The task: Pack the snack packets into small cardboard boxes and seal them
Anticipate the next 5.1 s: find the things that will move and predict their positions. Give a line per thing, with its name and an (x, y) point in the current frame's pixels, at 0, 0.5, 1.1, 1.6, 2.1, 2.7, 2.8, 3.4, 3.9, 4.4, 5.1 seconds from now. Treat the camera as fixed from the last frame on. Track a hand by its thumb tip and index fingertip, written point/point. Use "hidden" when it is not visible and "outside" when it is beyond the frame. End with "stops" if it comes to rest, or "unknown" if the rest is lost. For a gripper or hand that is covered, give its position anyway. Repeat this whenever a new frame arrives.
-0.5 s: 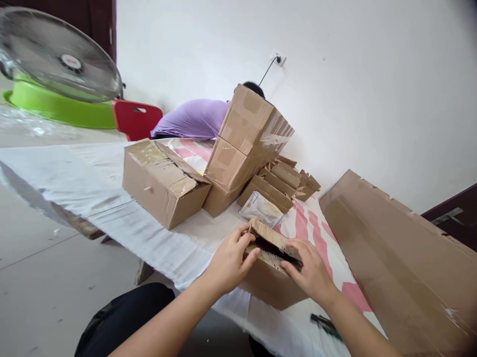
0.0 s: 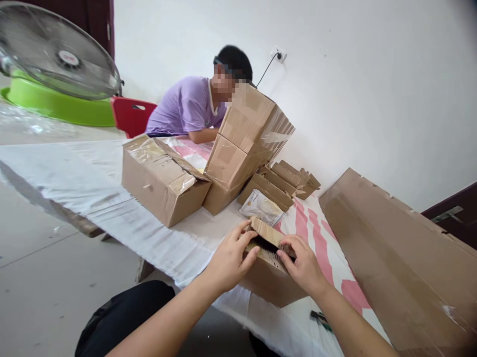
small brown cardboard box: (271, 264) (281, 265) (283, 265) (276, 267) (298, 296) (297, 296) (296, 295) (301, 292) (300, 289) (298, 289) (297, 273)
left hand: (256, 246)/(258, 236) (258, 246)/(260, 238) (257, 246)/(264, 239) (255, 247)/(262, 241) (270, 264)/(278, 256) (269, 265)/(279, 261) (270, 263)/(278, 260) (273, 262)/(277, 255) (276, 263)/(273, 253) (274, 265)/(277, 250) (274, 278)/(280, 251)
right hand: (281, 251)/(280, 249) (340, 286)/(335, 285) (329, 290)/(326, 283) (293, 255)/(289, 260) (327, 299)/(320, 300) (322, 298)/(319, 303) (319, 303)/(317, 310) (371, 331)/(369, 336) outside (315, 329)/(311, 299) (312, 293)/(307, 275)

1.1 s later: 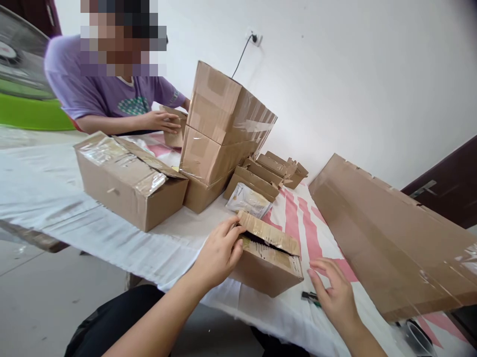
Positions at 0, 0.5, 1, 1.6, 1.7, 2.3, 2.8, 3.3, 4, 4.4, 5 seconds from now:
small brown cardboard box: (267, 254) (260, 257) (283, 281) (281, 282) (281, 280) (286, 277) (285, 275) (283, 274) (281, 260) (282, 260) (287, 270)
left hand: (239, 239)/(247, 232) (238, 240)/(245, 234) (254, 254)/(262, 246) (253, 256)/(263, 251) (253, 254)/(263, 250) (257, 253)/(261, 245) (259, 253)/(258, 244) (258, 255)/(261, 240) (258, 268)/(263, 241) (252, 268)/(256, 259) (247, 271)/(269, 263)
right hand: (313, 271)/(311, 265) (277, 243)/(273, 248) (310, 280)/(304, 282) (305, 280)/(302, 285) (303, 285)/(301, 292) (354, 302)/(353, 307) outside/(350, 350) (299, 310)/(295, 282) (296, 276)/(292, 260) (283, 267)/(284, 248) (278, 319)/(284, 309)

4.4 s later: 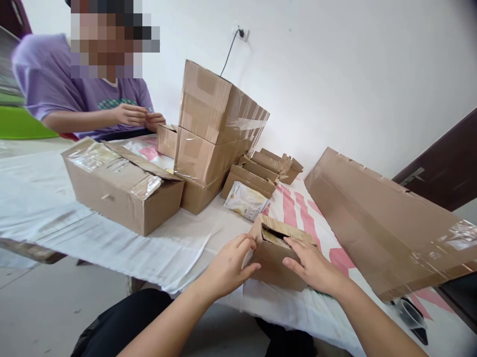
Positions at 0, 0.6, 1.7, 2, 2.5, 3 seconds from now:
small brown cardboard box: (282, 253) (287, 262) (286, 265) (289, 271) (272, 259) (255, 227)
purple and white packet: hidden (279, 252) (273, 251) (274, 256) (275, 240) (252, 300)
left hand: (253, 263)/(257, 254) (249, 265)/(270, 256) (256, 285)/(257, 226) (253, 287)/(258, 228) (239, 273)/(242, 219) (223, 238)/(223, 220)
right hand: (284, 259)/(283, 242) (281, 307)/(286, 297) (281, 253)/(277, 258) (281, 267)/(276, 258) (294, 233)/(291, 238) (277, 284)/(270, 286)

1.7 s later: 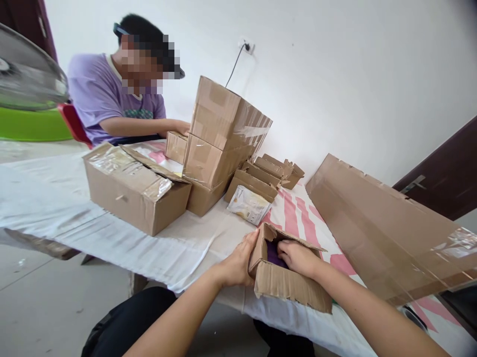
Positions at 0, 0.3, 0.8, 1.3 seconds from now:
small brown cardboard box: (287, 268) (290, 273) (274, 261) (257, 230)
purple and white packet: (275, 254) (275, 259) (277, 242) (255, 299)
left hand: (257, 287)/(259, 229) (255, 288)/(260, 231) (242, 275)/(245, 221) (226, 240)/(226, 222)
right hand: (282, 255)/(278, 260) (282, 269)/(277, 260) (295, 235)/(292, 240) (278, 285)/(272, 287)

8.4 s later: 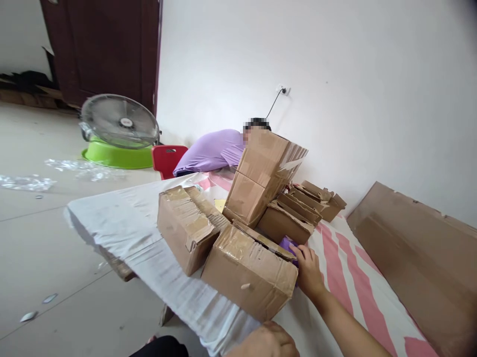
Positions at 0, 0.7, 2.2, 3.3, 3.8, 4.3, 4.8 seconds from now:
taped brown cardboard box: (250, 271) (267, 291) (313, 350) (320, 346) (318, 344) (314, 343) (320, 345)
green utility knife: hidden hidden (365, 313) outside stops
purple and white packet: (290, 247) (296, 260) stops
left hand: outside (261, 330)/(275, 332) (280, 328)/(284, 307) (279, 317)/(288, 290) (279, 320)/(289, 289) (279, 317)/(288, 288) (278, 319)/(292, 318)
right hand: (295, 258)/(291, 247) (299, 327)/(291, 282) (306, 296)/(288, 286) outside/(370, 352) (357, 336)/(348, 322) (348, 307)/(349, 316) outside

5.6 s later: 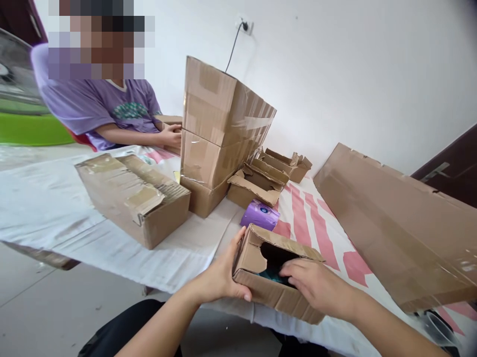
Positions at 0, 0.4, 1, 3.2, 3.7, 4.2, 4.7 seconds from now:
taped brown cardboard box: (279, 274) (283, 271) (273, 238) (271, 234) (271, 234) (257, 223) (240, 219)
taped brown cardboard box: (134, 198) (134, 198) (134, 198) (129, 221) (124, 230) (116, 242) (116, 242)
teal snack packet: (274, 274) (280, 273) (302, 193) hidden (262, 280) (253, 270) (240, 266)
left hand: (249, 300)/(244, 227) (253, 302)/(247, 231) (252, 253)/(239, 210) (79, 238)/(101, 231) unknown
right hand: (295, 278)/(281, 278) (295, 278)/(289, 278) (329, 196)/(321, 200) unknown

